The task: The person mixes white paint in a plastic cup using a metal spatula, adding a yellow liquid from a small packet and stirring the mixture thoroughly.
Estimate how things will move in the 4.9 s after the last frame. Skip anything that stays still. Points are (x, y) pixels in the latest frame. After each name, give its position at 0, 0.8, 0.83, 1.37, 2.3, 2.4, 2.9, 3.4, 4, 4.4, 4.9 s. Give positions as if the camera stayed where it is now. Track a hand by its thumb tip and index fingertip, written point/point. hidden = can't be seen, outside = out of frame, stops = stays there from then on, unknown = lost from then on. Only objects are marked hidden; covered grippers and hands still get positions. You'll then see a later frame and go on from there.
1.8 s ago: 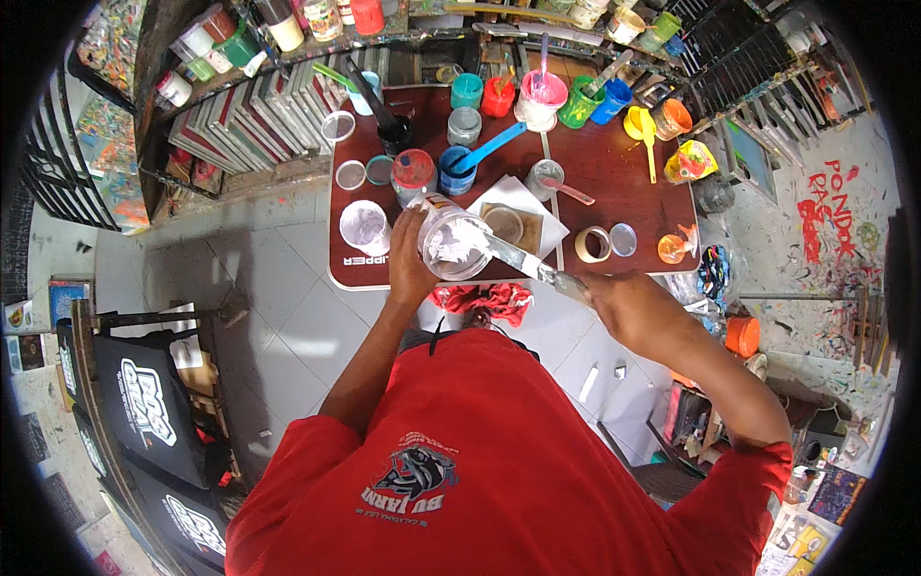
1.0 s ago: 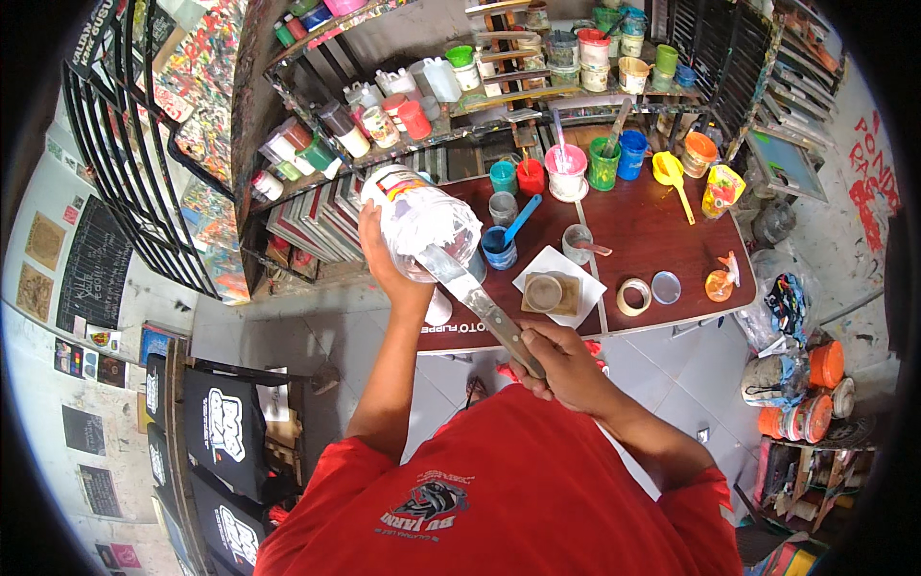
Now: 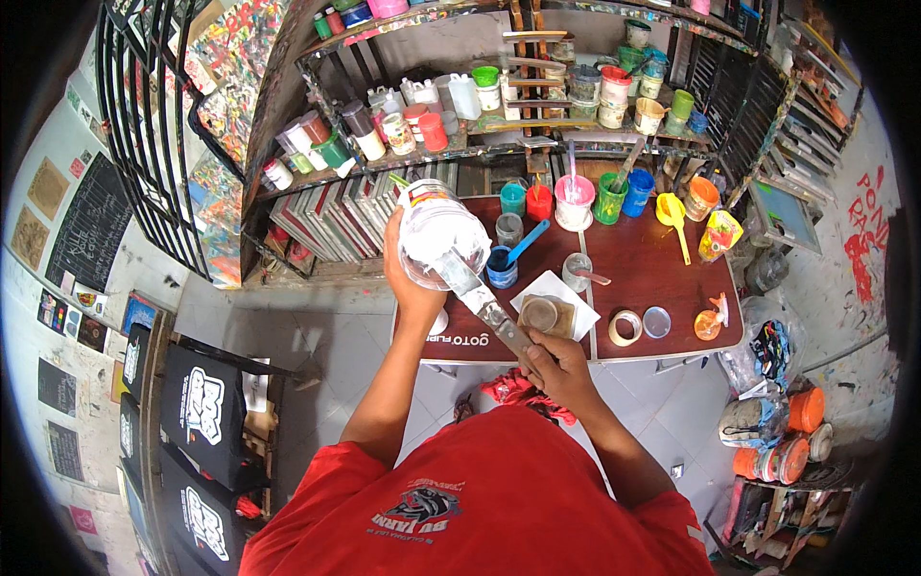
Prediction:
clear plastic jar of white paint: (439, 236) (430, 253) (431, 254) (448, 287) (473, 323) stops
white plastic paint tub: (439, 323) (439, 323) (439, 323) (439, 323) (439, 323) (439, 323) (439, 323) (439, 323) (436, 307) (432, 306) (435, 297)
long metal spatula: (492, 312) (500, 311) (502, 312) (533, 323) (537, 334) (536, 336) (532, 338) (528, 336) (530, 336) (527, 325) (512, 294)
left hand: (454, 246)/(402, 210) (436, 266)/(397, 229) (437, 267)/(401, 232) (466, 315)/(431, 271) (488, 347)/(459, 316) (487, 344)/(457, 315) (489, 346)/(465, 319) (465, 364)/(440, 343) (448, 327)/(424, 302) (435, 326)/(410, 297) (431, 319)/(408, 284)
right hand: (527, 345)/(515, 346) (547, 346)/(534, 334) (549, 346)/(535, 335) (587, 346)/(572, 349) (587, 345)/(579, 343) (578, 346)/(571, 344) (566, 347)/(562, 346) (565, 349)/(561, 351) (569, 350)/(564, 350) (573, 342)/(568, 339) (569, 304)/(562, 301)

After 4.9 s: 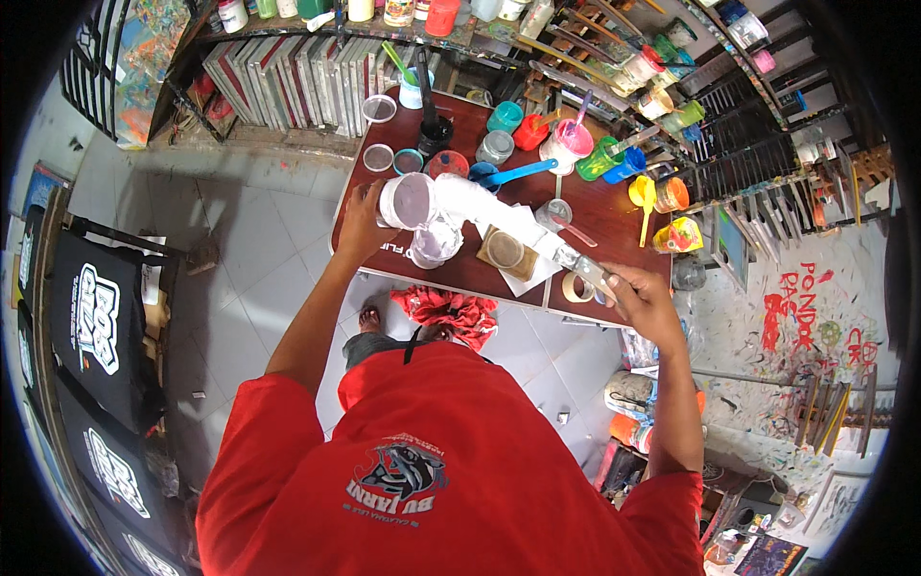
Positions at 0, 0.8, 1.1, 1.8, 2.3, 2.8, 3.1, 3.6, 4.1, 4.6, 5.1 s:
white plastic paint tub: (409, 202) (413, 205) (417, 196) (427, 192) (424, 189) (421, 171) (427, 169) (429, 172) (412, 174) stops
long metal spatula: (541, 242) (456, 248) (464, 259) (491, 280) (504, 249) (470, 271) (486, 273) (498, 244) (475, 269) (495, 251) (484, 272)
left hand: (397, 227)/(382, 179) (404, 237)/(381, 185) (408, 230)/(386, 177) (411, 219)/(385, 169) (405, 211)/(380, 161) (400, 201)/(379, 157) (408, 201)/(385, 156) (403, 205)/(384, 161) (399, 211)/(372, 166) stops
right hand: (608, 278)/(594, 269) (508, 293)/(497, 265) (522, 321)/(507, 284) (554, 357)/(544, 318) (556, 276)/(545, 284) (522, 308)/(507, 319) (543, 315)/(527, 324) (548, 308)/(548, 281) (524, 339)/(517, 304) (556, 303)/(543, 293) (546, 317)/(532, 328)

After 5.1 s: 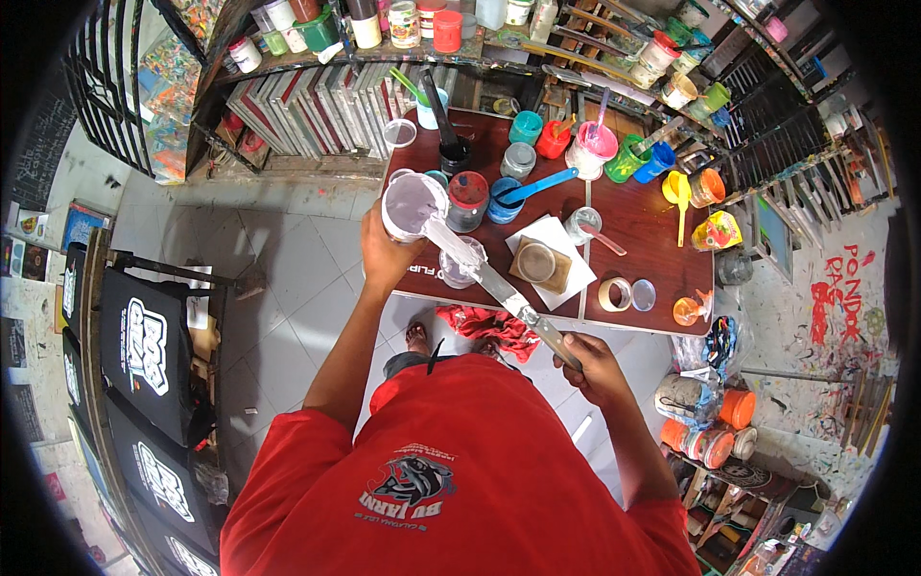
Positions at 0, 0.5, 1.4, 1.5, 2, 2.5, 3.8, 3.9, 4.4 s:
white plastic paint tub: (413, 206) (416, 213) (419, 201) (423, 200) (413, 190) (407, 190) (395, 231) stops
long metal spatula: (504, 292) (496, 275) (509, 249) (495, 233) (476, 253) (504, 282) (512, 288) (512, 283) (476, 240)
left hand: (425, 238)/(389, 198) (433, 245)/(395, 206) (435, 236)/(398, 198) (439, 237)/(401, 198) (432, 228)/(396, 195) (430, 225)/(392, 197) (414, 256)/(388, 227) (416, 257)/(390, 227) (461, 295)/(438, 261)
right hand: (567, 335)/(555, 346) (557, 319)/(542, 330) (560, 313)/(554, 296) (537, 307)/(542, 280) (520, 335)/(520, 307) (555, 359)/(555, 330) (559, 331)/(556, 320) (548, 309)/(550, 301) (496, 249)/(503, 249)

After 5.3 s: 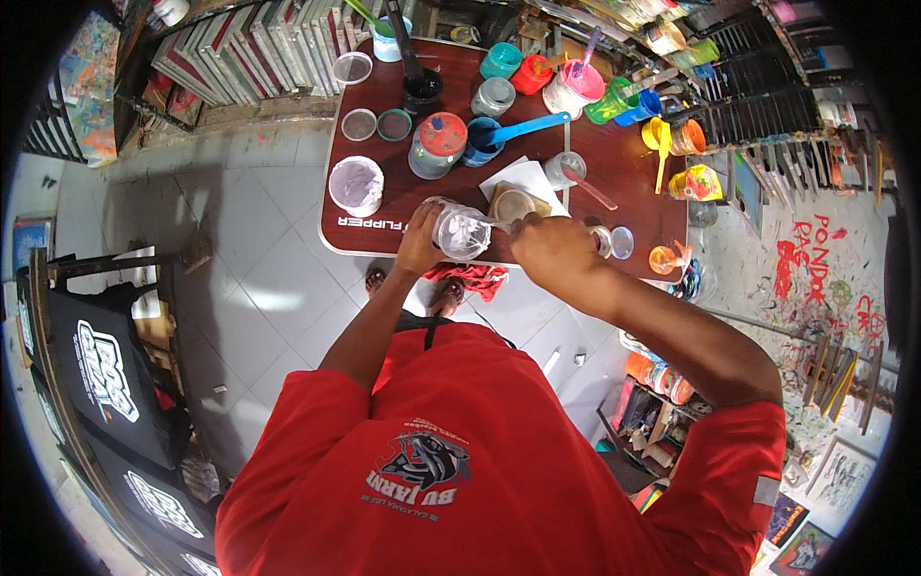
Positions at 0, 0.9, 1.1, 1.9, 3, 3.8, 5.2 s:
clear plastic jar of white paint: (459, 230) (449, 232) (445, 231) (447, 233) (516, 205) (703, 143) (603, 178)
long metal spatula: (497, 225) (497, 266) (484, 265) (491, 267) (646, 267) (728, 291) (581, 255)
left hand: (455, 243)/(444, 204) (449, 246)/(432, 205) (445, 244)/(425, 205) (445, 248)/(427, 202) (484, 213)/(472, 149) (647, 149)/(659, 10) (554, 163)/(543, 102)
right hand: (537, 246)/(536, 240) (523, 276)/(523, 292) (511, 279)/(505, 295) (521, 285)/(512, 277) (680, 312)/(681, 282) (723, 346)/(725, 299) (616, 310)/(589, 287)

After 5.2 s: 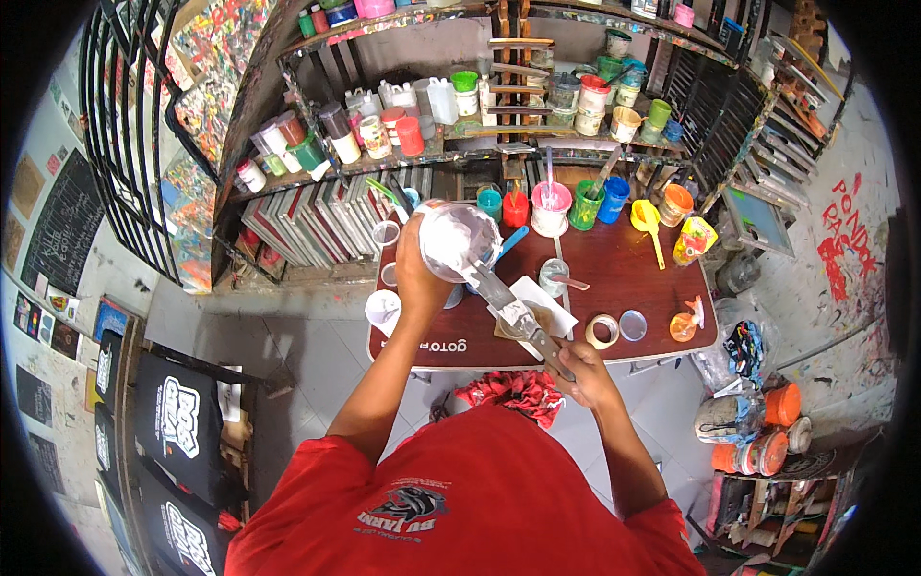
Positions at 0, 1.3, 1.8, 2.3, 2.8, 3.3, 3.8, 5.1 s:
clear plastic jar of white paint: (458, 240) (458, 314) (458, 319) (459, 318) (459, 316) (458, 312) (456, 310) (450, 312)
long metal spatula: (515, 314) (537, 334) (530, 330) (525, 325) (526, 323) (526, 327) (515, 331) (513, 345)
left hand: (461, 251)/(427, 216) (471, 339)/(442, 302) (467, 343)/(441, 309) (466, 342)/(440, 310) (467, 341)/(438, 308) (467, 337)/(438, 306) (468, 335)/(436, 302) (461, 335)/(426, 302)
right hand: (559, 351)/(538, 342) (589, 354)/(572, 354) (584, 358)/(573, 348) (577, 357)/(570, 345) (573, 360)/(568, 345) (570, 365)/(567, 344) (565, 369)/(560, 349) (557, 370)/(547, 366)

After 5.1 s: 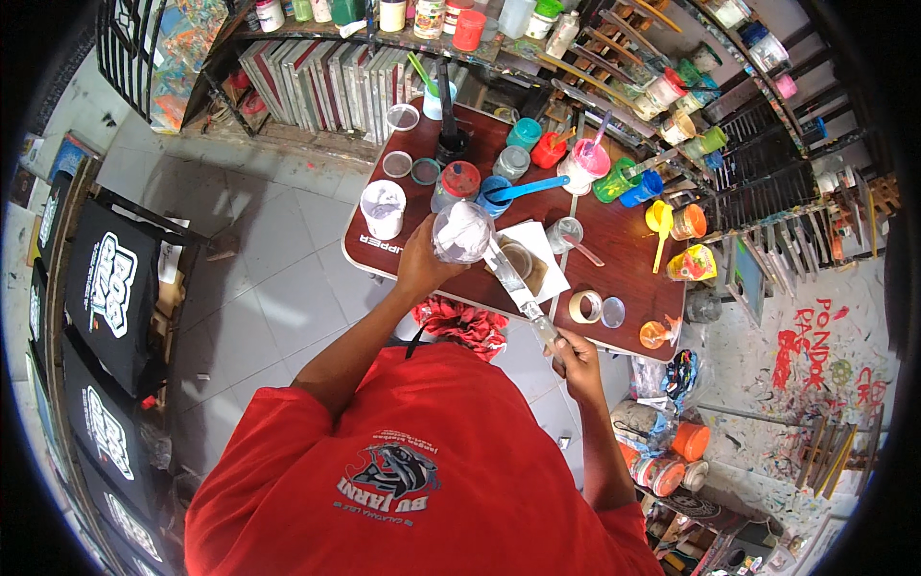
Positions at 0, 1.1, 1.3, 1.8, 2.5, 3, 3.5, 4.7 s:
white plastic paint tub: (383, 209) (383, 209) (383, 209) (383, 209) (383, 209) (383, 209) (385, 207) (620, 376)
long metal spatula: (521, 297) (521, 304) (526, 303) (533, 291) (528, 295) (522, 296) (518, 293) (645, 442)
left hand: (466, 263)/(440, 213) (472, 264)/(450, 213) (470, 263)/(448, 213) (465, 267)/(445, 220) (457, 272)/(438, 230) (429, 280)/(401, 247) (396, 240)/(378, 206) (581, 377)/(597, 329)
right hand: (558, 340)/(547, 332) (543, 362)/(525, 363) (544, 363)/(526, 367) (553, 356)/(533, 359) (554, 340)/(527, 351) (551, 335)/(526, 348) (552, 332)/(526, 345) (666, 482)/(647, 487)

